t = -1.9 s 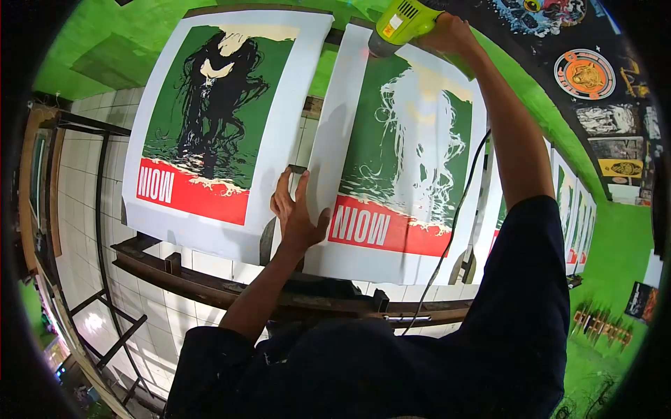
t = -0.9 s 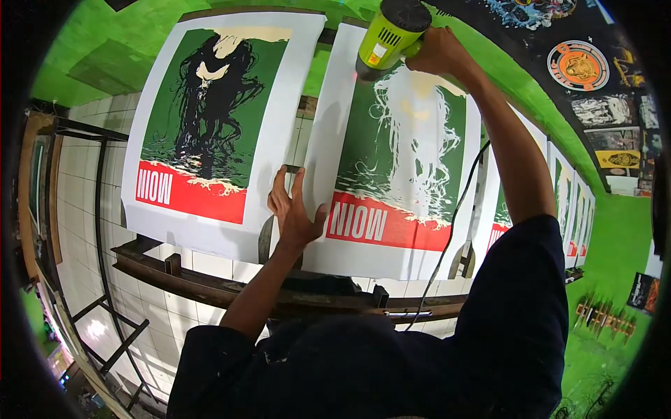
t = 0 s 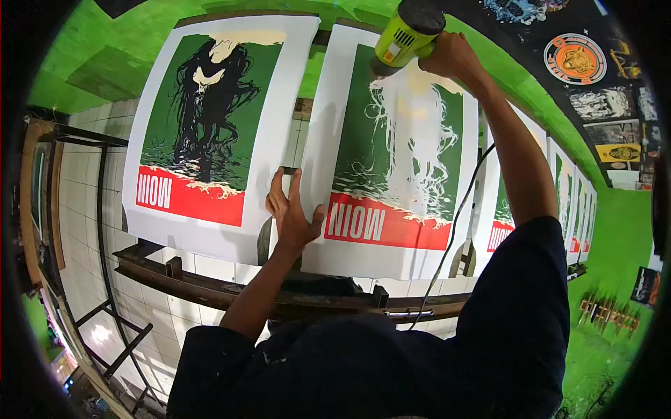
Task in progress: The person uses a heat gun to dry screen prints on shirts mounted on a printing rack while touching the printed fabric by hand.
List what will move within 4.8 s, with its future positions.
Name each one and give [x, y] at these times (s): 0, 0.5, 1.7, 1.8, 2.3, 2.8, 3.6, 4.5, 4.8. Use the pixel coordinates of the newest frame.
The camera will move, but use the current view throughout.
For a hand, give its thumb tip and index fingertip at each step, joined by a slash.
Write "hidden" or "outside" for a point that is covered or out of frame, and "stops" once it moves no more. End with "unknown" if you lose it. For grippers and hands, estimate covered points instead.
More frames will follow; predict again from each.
lime green heat gun: [406, 37] [419, 32] [412, 41] [409, 43] [421, 32] [409, 30] [405, 21] [417, 36] [410, 39]
right hand: [428, 60]/[431, 46] [435, 55]/[442, 43] [431, 66]/[433, 50] [431, 67]/[433, 50] [439, 56]/[442, 42] [428, 52]/[432, 38] [416, 42]/[420, 26] [437, 59]/[440, 45] [430, 61]/[432, 45]

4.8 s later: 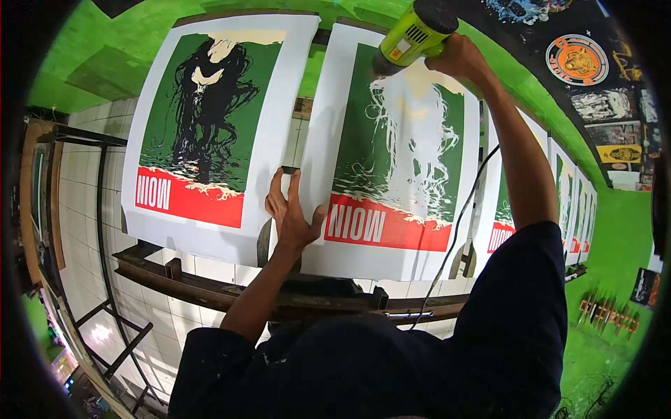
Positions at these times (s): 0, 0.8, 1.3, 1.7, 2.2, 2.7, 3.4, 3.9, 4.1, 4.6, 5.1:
lime green heat gun: [411, 39] [396, 13] [395, 15] [409, 25] [425, 23] [426, 34] [400, 43] [394, 48] [388, 45] [401, 53] [416, 63]
right hand: [432, 62]/[434, 45] [404, 34]/[409, 19] [409, 37]/[412, 22] [426, 48]/[433, 37] [435, 48]/[447, 36] [443, 54]/[451, 46] [424, 64]/[429, 53] [417, 72]/[422, 59] [414, 69]/[415, 53] [426, 74]/[428, 61] [439, 89]/[439, 77]

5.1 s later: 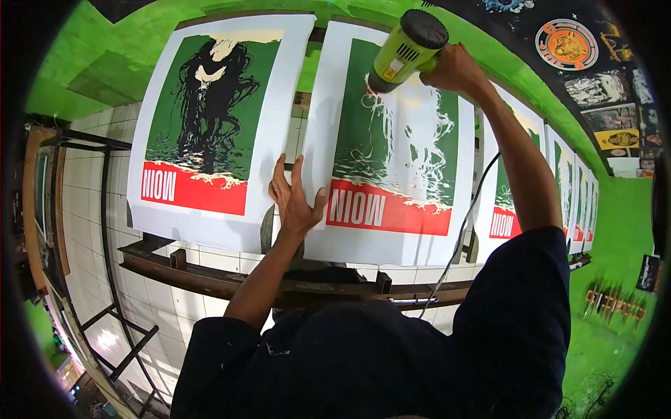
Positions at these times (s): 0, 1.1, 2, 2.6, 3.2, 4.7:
lime green heat gun: [406, 51] [416, 81] [419, 120] [423, 146] [403, 153] [424, 113]
right hand: [428, 74]/[429, 63] [441, 103]/[434, 83] [438, 143]/[432, 122] [438, 170]/[433, 142] [419, 176]/[416, 147] [435, 138]/[436, 114]

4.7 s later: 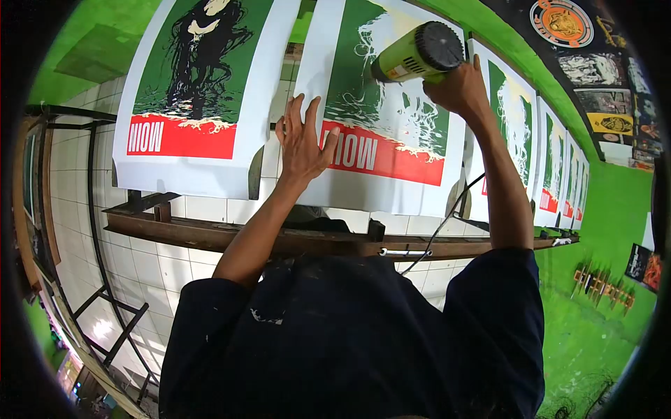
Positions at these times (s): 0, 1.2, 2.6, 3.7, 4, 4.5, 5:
lime green heat gun: [417, 56] [396, 10] outside outside outside [404, 1] [414, 34]
left hand: [336, 130]/[315, 100] [340, 102]/[322, 74] [357, 36]/[339, 16] [362, 31]/[345, 11] unknown
right hand: [429, 79]/[430, 58] [413, 37]/[413, 20] outside outside [425, 6]/outside [424, 23]/[420, 9] [434, 61]/[428, 45]

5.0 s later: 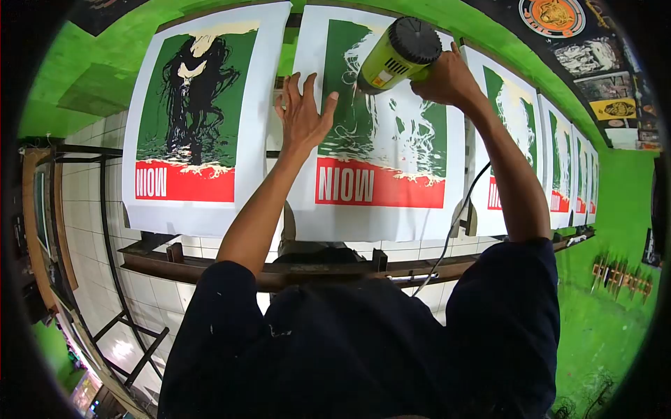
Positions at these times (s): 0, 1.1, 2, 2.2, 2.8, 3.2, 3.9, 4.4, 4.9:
lime green heat gun: [397, 57] [412, 122] [453, 149] [463, 152] [464, 125] [449, 111] [438, 73] [450, 77] [457, 103]
left hand: [335, 96]/[313, 75] [334, 162]/[311, 136] [382, 189]/[355, 164] [392, 190]/[367, 163] [405, 178]/[385, 150] [397, 163]/[378, 135] [396, 143]/[375, 117] [397, 143]/[377, 118] unknown
right hand: [420, 84]/[413, 67] [426, 148]/[424, 130] [469, 173]/[466, 152] [479, 175]/[476, 159] [478, 152]/[477, 134] [465, 138]/[461, 119] [453, 102]/[451, 86] [465, 101]/[465, 87] [471, 130]/[469, 113]

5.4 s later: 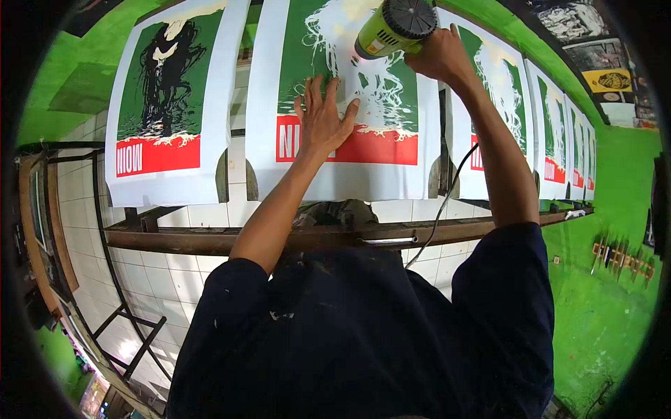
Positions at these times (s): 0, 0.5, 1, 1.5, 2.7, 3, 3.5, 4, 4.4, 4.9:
lime green heat gun: [394, 28] [420, 53] [444, 58] [434, 71] [453, 104] [460, 110] [462, 109] [442, 85] [407, 70] [405, 62]
left hand: [354, 103]/[334, 80] [360, 108]/[338, 85] [365, 111]/[342, 87] unknown
right hand: [411, 57]/[410, 43] [437, 81]/[435, 64] [455, 88]/[458, 75] [448, 99]/[449, 80] [463, 132]/[465, 111] [471, 138]/[474, 117] [472, 138]/[474, 117] [455, 112]/[455, 96] [422, 97]/[419, 79] [423, 88]/[421, 69]

